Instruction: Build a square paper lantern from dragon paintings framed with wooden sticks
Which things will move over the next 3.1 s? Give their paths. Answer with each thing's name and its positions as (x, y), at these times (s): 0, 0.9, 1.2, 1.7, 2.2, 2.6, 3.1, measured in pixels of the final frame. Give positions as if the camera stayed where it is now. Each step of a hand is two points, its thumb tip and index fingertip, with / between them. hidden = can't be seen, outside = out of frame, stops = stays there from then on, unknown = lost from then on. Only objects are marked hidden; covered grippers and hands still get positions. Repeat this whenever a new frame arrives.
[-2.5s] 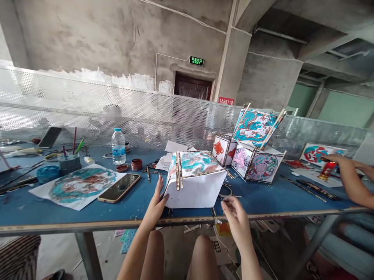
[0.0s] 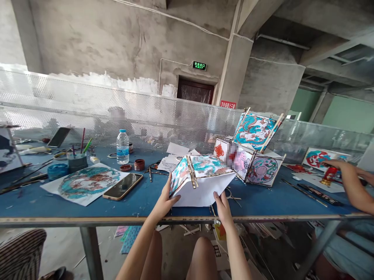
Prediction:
dragon-painted paper lantern with stick frame: (200, 179) (205, 191) stops
thin mottled wooden stick: hidden hidden hidden hidden hidden (198, 192) (234, 193)
left hand: (179, 194)/(170, 174) (176, 201)/(177, 182) (176, 203)/(176, 182) (168, 201)/(173, 179) stops
right hand: (216, 191)/(218, 182) (223, 197)/(223, 189) (229, 210)/(226, 213) (173, 199)/(170, 198) (174, 197)/(173, 197) (190, 180)/(188, 180) (248, 183)/(247, 182)

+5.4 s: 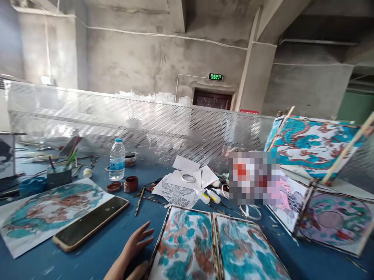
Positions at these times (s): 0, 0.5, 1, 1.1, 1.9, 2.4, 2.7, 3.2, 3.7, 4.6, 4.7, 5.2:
left hand: (143, 246)/(146, 219) (150, 235)/(156, 217) (141, 257)/(153, 227) (134, 267)/(149, 235) outside/(160, 276) outside/(153, 267) outside/(154, 268) outside/(147, 246) outside/(163, 258) outside outside outside

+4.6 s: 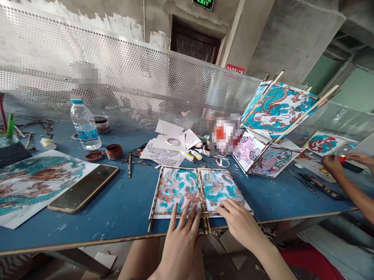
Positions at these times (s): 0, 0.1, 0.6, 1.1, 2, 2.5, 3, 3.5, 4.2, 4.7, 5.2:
left hand: (207, 232)/(203, 209) (208, 233)/(203, 210) (210, 237)/(203, 210) (203, 234)/(203, 211) (186, 244)/(188, 212) (167, 237)/(168, 212) (163, 236)/(167, 211) (162, 233)/(166, 213) (153, 229)/(154, 205) (155, 231)/(156, 203) (156, 229)/(155, 200)
right hand: (232, 214)/(217, 213) (230, 213)/(215, 211) (222, 206)/(209, 209) (236, 191)/(217, 192) (207, 223)/(200, 214) (197, 227)/(191, 216) (197, 227)/(191, 215) (197, 226)/(191, 215) (212, 226)/(208, 205) (200, 232)/(198, 203) (242, 214)/(241, 198)

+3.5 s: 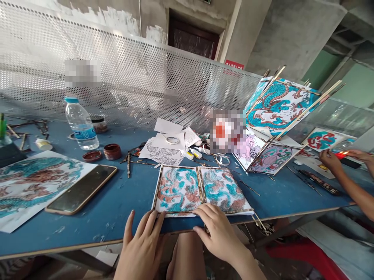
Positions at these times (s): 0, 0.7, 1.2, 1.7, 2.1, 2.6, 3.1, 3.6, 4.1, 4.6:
dragon-painted paper lantern with stick frame: (200, 191) (200, 191) (200, 191) (200, 191) (200, 191) (199, 188) (192, 181) (175, 175) (176, 175) (191, 181)
left hand: (162, 233)/(166, 213) (153, 229)/(153, 206) (155, 231)/(156, 204) (157, 229)/(155, 201) (157, 227)/(154, 201) (159, 225)/(151, 198) (157, 227)/(155, 203) (149, 224)/(144, 201) (150, 198)/(146, 176) (146, 197)/(139, 174)
right hand: (198, 225)/(192, 215) (212, 226)/(209, 204) (201, 231)/(198, 202) (243, 212)/(241, 197) (236, 209)/(228, 204) (233, 188)/(230, 182) (221, 181)/(218, 173) (183, 184)/(180, 176) (185, 187)/(181, 177) (219, 216)/(239, 222)

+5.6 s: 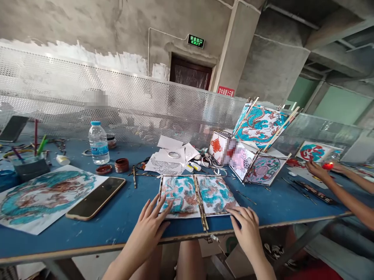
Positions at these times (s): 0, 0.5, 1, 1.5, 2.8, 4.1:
thin mottled wooden stick: (181, 214) (181, 210) (179, 207) (185, 208) (181, 190) (180, 190)
small white glue bottle with yellow label: (189, 167) (189, 167) (190, 165) (201, 160) (200, 193) (205, 190)
left hand: (166, 219)/(174, 204) (164, 224)/(170, 213) (160, 219)/(168, 211) (184, 208)/(186, 206) (183, 190)/(182, 193) (180, 192)/(182, 187)
right hand: (233, 215)/(227, 210) (199, 214)/(191, 214) (190, 169)/(192, 164) (201, 161)/(201, 160) (198, 196)/(200, 195) (206, 193)/(204, 185)

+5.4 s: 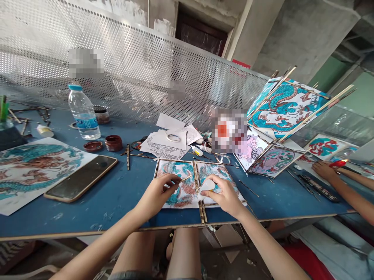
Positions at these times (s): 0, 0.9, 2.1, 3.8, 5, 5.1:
thin mottled wooden stick: (180, 181) (183, 195) (174, 202) (174, 205) stops
small white glue bottle with yellow label: (206, 186) (212, 185) (206, 187) (165, 180) (165, 187) (163, 187)
left hand: (179, 185)/(182, 183) (181, 195)/(186, 196) (187, 217)/(189, 203) stops
right hand: (201, 191)/(205, 188) (207, 191)/(210, 186) (204, 189)/(208, 184) (165, 174)/(168, 174) (163, 189)/(163, 179) (160, 191)/(160, 179)

